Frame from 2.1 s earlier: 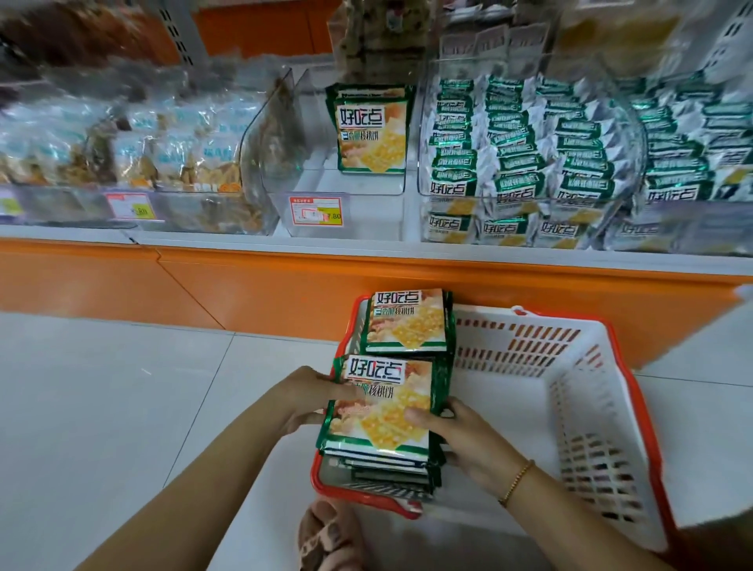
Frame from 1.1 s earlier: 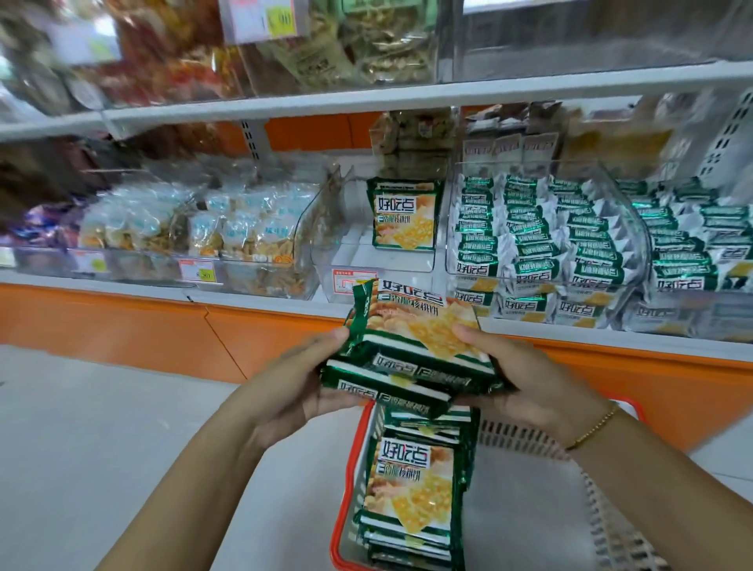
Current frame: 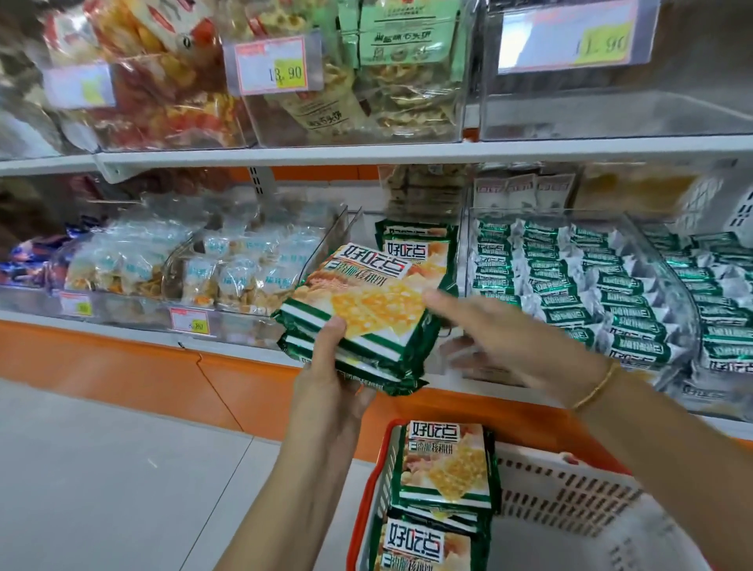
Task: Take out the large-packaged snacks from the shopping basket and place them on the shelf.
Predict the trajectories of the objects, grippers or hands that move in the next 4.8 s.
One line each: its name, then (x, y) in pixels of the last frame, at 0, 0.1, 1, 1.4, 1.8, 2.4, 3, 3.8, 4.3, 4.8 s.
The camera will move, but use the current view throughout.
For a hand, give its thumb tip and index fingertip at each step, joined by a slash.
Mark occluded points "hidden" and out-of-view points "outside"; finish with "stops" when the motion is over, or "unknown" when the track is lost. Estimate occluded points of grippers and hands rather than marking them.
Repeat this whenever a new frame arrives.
stack of green biscuit packs: (362, 312) (369, 311) (383, 245) (405, 280) (406, 290) (408, 280) stops
stack of green biscuit packs: (445, 465) (445, 465) (445, 465) (445, 465) (445, 465) (438, 456) (477, 464) (443, 477) (442, 474) (429, 506)
left hand: (348, 319)/(362, 324) (339, 316)/(362, 322) (363, 327)/(360, 306) (362, 328)/(361, 308) (360, 342)/(353, 308) (404, 504)/(388, 488) (403, 459)/(400, 489) (447, 461)/(427, 471) (443, 487)/(416, 467) (415, 549)/(397, 462)
right hand: (419, 295)/(423, 325) (434, 247)/(433, 277) (388, 253)/(395, 237) (403, 296)/(403, 251) (416, 288)/(419, 248) (471, 442)/(482, 421) (509, 480)/(508, 476) (477, 494)/(476, 486) (480, 516)/(476, 471) (461, 545)/(414, 432)

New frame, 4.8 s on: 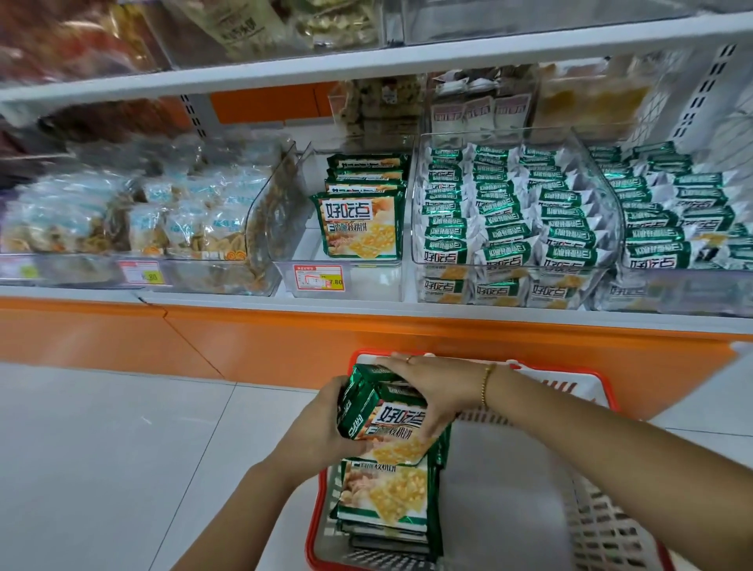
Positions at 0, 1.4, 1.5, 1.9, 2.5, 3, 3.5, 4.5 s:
stack of green biscuit packs: (394, 418) (360, 258) stops
stack of green biscuit packs: (385, 494) (385, 494) (385, 494) (385, 494) (382, 475) (437, 499) (407, 496) (409, 502)
left hand: (376, 449)/(359, 381) (310, 288)/(299, 249) (308, 291)/(301, 250) (331, 327)/(321, 340) (367, 467)/(361, 475) (371, 454)/(355, 472) (401, 473)/(380, 473) (393, 533)/(393, 450)
right hand: (416, 440)/(373, 355) (365, 262)/(366, 225) (361, 261)/(367, 224) (351, 257)/(372, 272) (398, 486)/(413, 488) (458, 512)/(447, 500) (435, 508)/(428, 492) (425, 536)/(403, 451)

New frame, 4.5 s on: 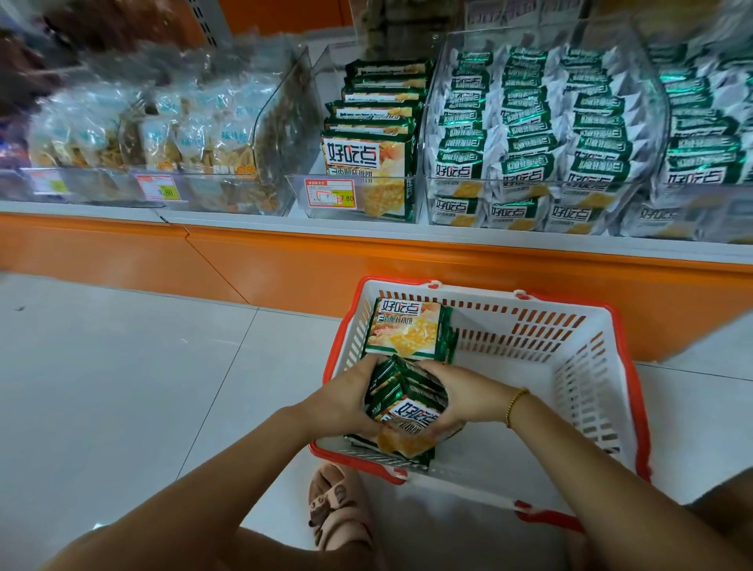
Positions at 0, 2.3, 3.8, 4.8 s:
stack of green biscuit packs: (406, 409) outside hidden hidden
stack of green biscuit packs: (406, 328) hidden (393, 328) (392, 249)
left hand: (389, 431)/(394, 364) outside (342, 358)/(331, 352) (366, 286)/(369, 289)
right hand: (418, 437)/(406, 367) outside (413, 321)/(415, 334) (420, 266)/(416, 267)

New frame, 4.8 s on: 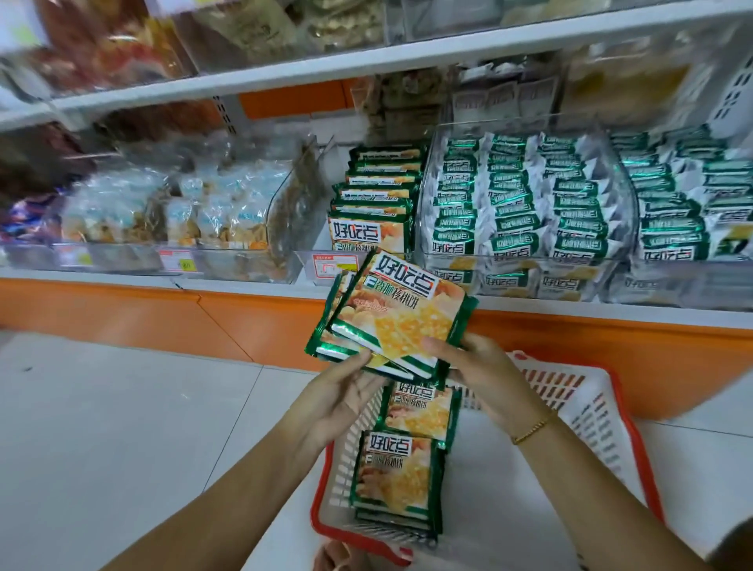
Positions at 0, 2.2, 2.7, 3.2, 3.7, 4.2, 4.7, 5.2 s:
stack of green biscuit packs: (394, 318) outside outside outside outside outside stops
left hand: (370, 356)/(373, 358) outside outside outside outside (388, 279)/(371, 297) (342, 437)/(333, 443) (343, 449)/(335, 440)
right hand: (421, 340)/(417, 337) outside outside unknown

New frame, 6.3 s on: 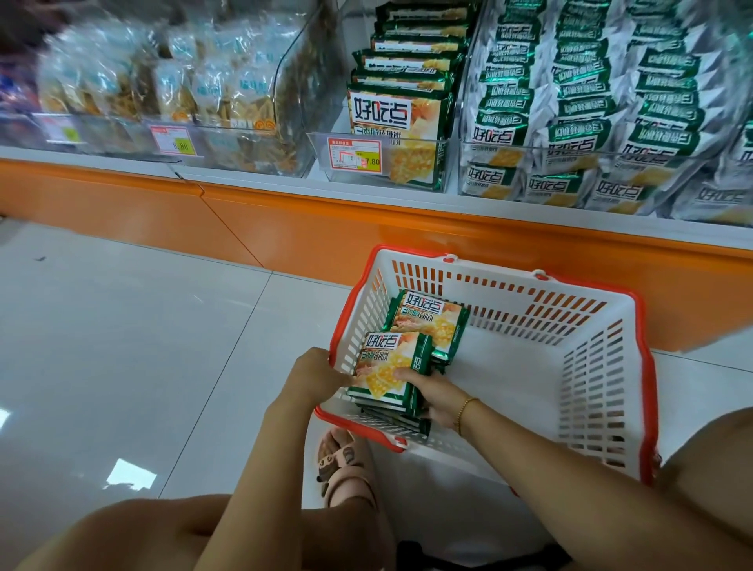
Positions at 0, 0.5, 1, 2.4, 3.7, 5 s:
stack of green biscuit packs: (388, 367) (412, 287) (463, 231) (613, 193) hidden outside
left hand: (352, 377)/(338, 365) (389, 318)/(379, 326) (433, 269)/(406, 256) (516, 235)/(544, 240) outside unknown
right hand: (385, 372)/(394, 371) (434, 298)/(417, 299) (506, 255)/(498, 245) (711, 108)/(685, 175) unknown

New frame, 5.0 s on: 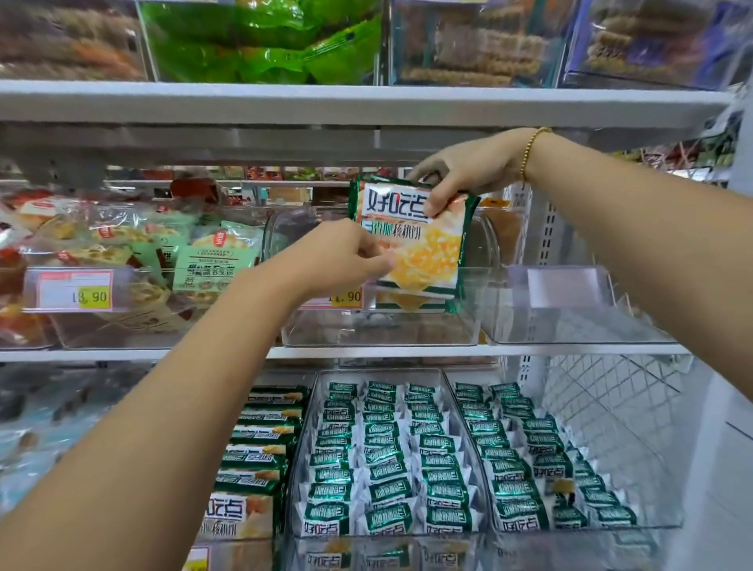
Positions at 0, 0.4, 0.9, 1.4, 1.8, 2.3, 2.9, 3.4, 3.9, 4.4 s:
stack of green biscuit packs: (412, 244) (415, 284) stops
left hand: (398, 255)/(383, 275) (389, 288)/(381, 254) (280, 536)/outside outside outside outside outside outside outside outside
right hand: (420, 222)/(409, 201) (427, 257)/(407, 229) outside outside outside outside outside outside outside outside/(582, 569)

